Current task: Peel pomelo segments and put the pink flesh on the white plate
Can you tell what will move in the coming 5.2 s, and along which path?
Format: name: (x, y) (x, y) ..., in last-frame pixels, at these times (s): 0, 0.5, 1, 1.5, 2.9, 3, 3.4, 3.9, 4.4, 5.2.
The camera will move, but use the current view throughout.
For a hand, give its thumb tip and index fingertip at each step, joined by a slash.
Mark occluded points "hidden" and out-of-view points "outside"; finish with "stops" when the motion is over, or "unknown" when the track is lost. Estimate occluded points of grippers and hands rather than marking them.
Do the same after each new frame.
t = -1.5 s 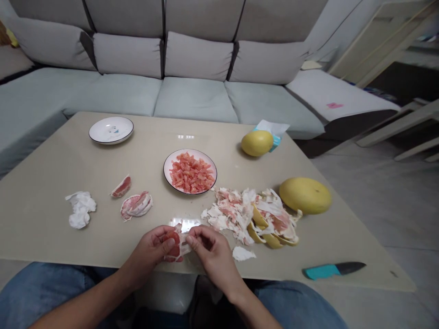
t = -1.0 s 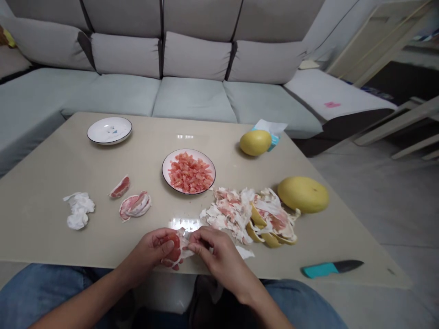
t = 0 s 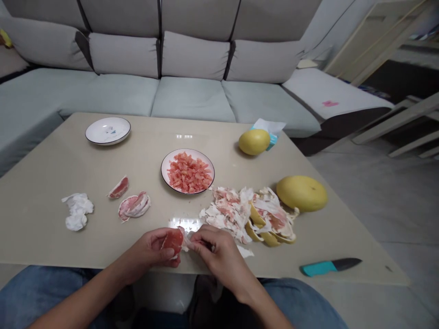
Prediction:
pink pomelo segment: (172, 244) (172, 241) (170, 246) (171, 247) (170, 244) (169, 246) (168, 245) (169, 241) (168, 250) (172, 255)
left hand: (177, 252)/(184, 235) (176, 238)/(182, 235) (178, 240)/(181, 247) (174, 238)/(182, 238) (179, 254)/(181, 240) (180, 256)/(182, 245) (174, 240)/(179, 239) (174, 244)/(174, 236) (179, 255)/(177, 249) (180, 262)/(181, 256)
right hand: (191, 240)/(192, 250) (181, 255)/(183, 241) (187, 247)/(184, 257) (217, 223)/(206, 216) (183, 249)/(183, 258) (184, 254)/(182, 263) (212, 238)/(204, 238) (216, 224)/(210, 222) (183, 249)/(177, 242) (186, 249)/(179, 249)

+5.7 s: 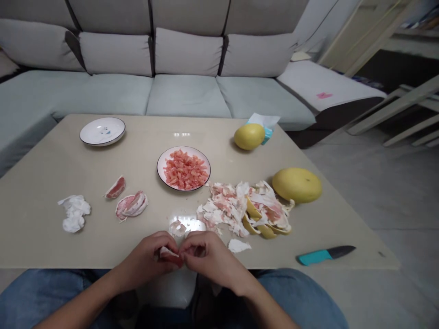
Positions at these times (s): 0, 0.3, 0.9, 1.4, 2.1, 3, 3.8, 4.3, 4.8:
pink pomelo segment: (171, 256) (170, 259) (170, 256) (164, 245) (160, 225) (169, 237) (168, 234) (162, 234) (165, 239)
thin whitish pomelo membrane: hidden hidden (179, 244) (186, 235) (194, 226) hidden hidden hidden hidden
left hand: (177, 265)/(179, 259) (178, 274)/(179, 262) (176, 267)/(172, 255) (168, 251)/(161, 243) (160, 226)/(164, 220) (174, 243)/(175, 231) (168, 235)/(172, 229) (172, 239)/(169, 230) (178, 245)/(174, 237)
right hand: (186, 256)/(178, 262) (185, 258)/(179, 261) (182, 245)/(186, 250) (189, 227)/(194, 235) (201, 220)/(196, 221) (184, 239)/(177, 240) (197, 226)/(192, 228) (199, 225)/(192, 223) (180, 240)/(177, 235)

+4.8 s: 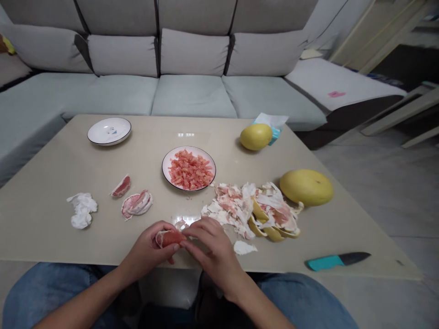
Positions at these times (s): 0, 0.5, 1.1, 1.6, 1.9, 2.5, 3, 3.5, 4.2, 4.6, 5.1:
pink pomelo segment: (170, 239) (171, 240) (165, 231) (158, 223) (161, 224) (170, 239) (168, 246) (167, 246) (166, 244) stops
left hand: (183, 245)/(178, 236) (182, 245)/(179, 238) (175, 234)/(172, 228) (165, 224)/(164, 218) (169, 226)/(167, 220) (179, 244)/(177, 237) (179, 252)/(179, 246) (178, 252)/(179, 248) (176, 248)/(175, 240) (172, 237)/(171, 235) (173, 237)/(170, 237)
right hand: (185, 240)/(182, 235) (201, 225)/(203, 233) (216, 222)/(207, 203) (198, 223)/(195, 226) (203, 245)/(196, 241) (180, 249)/(180, 235) (177, 254)/(179, 248) (182, 251)/(177, 248) (185, 237)/(187, 237) (182, 244)/(179, 234) (182, 240)/(181, 234)

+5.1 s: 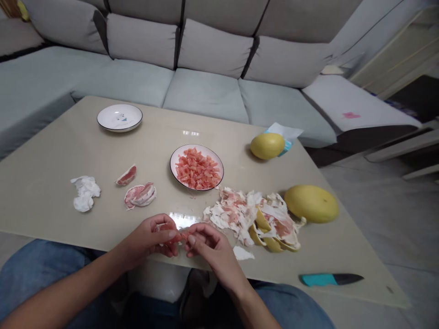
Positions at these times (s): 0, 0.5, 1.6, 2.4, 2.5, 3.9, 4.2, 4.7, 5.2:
pink pomelo segment: (168, 239) (167, 239) (162, 228) (169, 235) (169, 235) (165, 230) (170, 230) (167, 226) (168, 232)
left hand: (179, 233)/(175, 233) (178, 233)/(174, 233) (169, 219)/(166, 226) (175, 227)/(178, 230) (176, 228)/(178, 230) (166, 221)/(174, 218) (169, 219)/(178, 217) (177, 232)/(174, 212) (179, 238)/(177, 227)
right hand: (189, 238)/(186, 232) (187, 242)/(182, 232) (208, 182)/(206, 169) (186, 238)/(181, 242) (186, 238)/(182, 243) (198, 231)/(194, 236) (206, 226)/(199, 226) (199, 229)/(198, 232) (181, 240)/(178, 235)

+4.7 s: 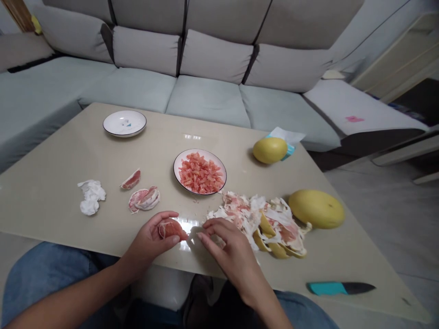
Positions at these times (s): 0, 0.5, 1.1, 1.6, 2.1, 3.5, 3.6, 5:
left hand: (181, 236)/(178, 216) (183, 242)/(181, 231) (183, 243)/(181, 230) (183, 241)/(182, 230) (181, 235)/(180, 226) (181, 234)/(180, 224) (182, 237)/(181, 226) (180, 235)/(176, 229)
right hand: (203, 233)/(202, 237) (185, 244)/(182, 239) (189, 240)/(183, 239) (186, 241)/(185, 239) (193, 236)/(189, 235) (188, 234)/(185, 231) (185, 236)/(184, 235) (189, 234)/(187, 233)

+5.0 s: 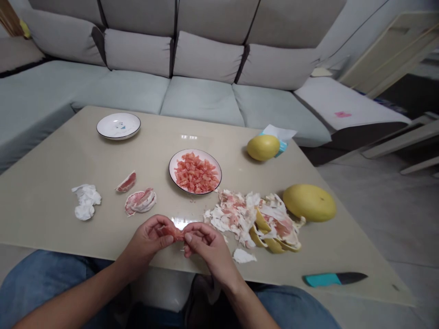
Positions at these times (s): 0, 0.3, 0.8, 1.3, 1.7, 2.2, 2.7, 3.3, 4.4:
pink pomelo segment: (169, 234) (170, 237) (171, 230) (166, 229) (170, 236) (172, 239) (172, 235) (177, 240) (174, 240)
left hand: (176, 236)/(172, 230) (176, 241)/(171, 234) (172, 227)/(176, 223) (168, 227)/(167, 223) (174, 240)/(170, 234) (177, 244)/(172, 237) (171, 231)/(171, 234) (176, 239)/(174, 235) (174, 241)/(173, 237)
right hand: (185, 235)/(183, 233) (193, 227)/(190, 223) (194, 218)/(191, 215) (194, 203)/(189, 200) (189, 240)/(183, 239) (190, 244)/(184, 246) (192, 236)/(186, 234) (190, 239)/(185, 246) (196, 243)/(192, 253)

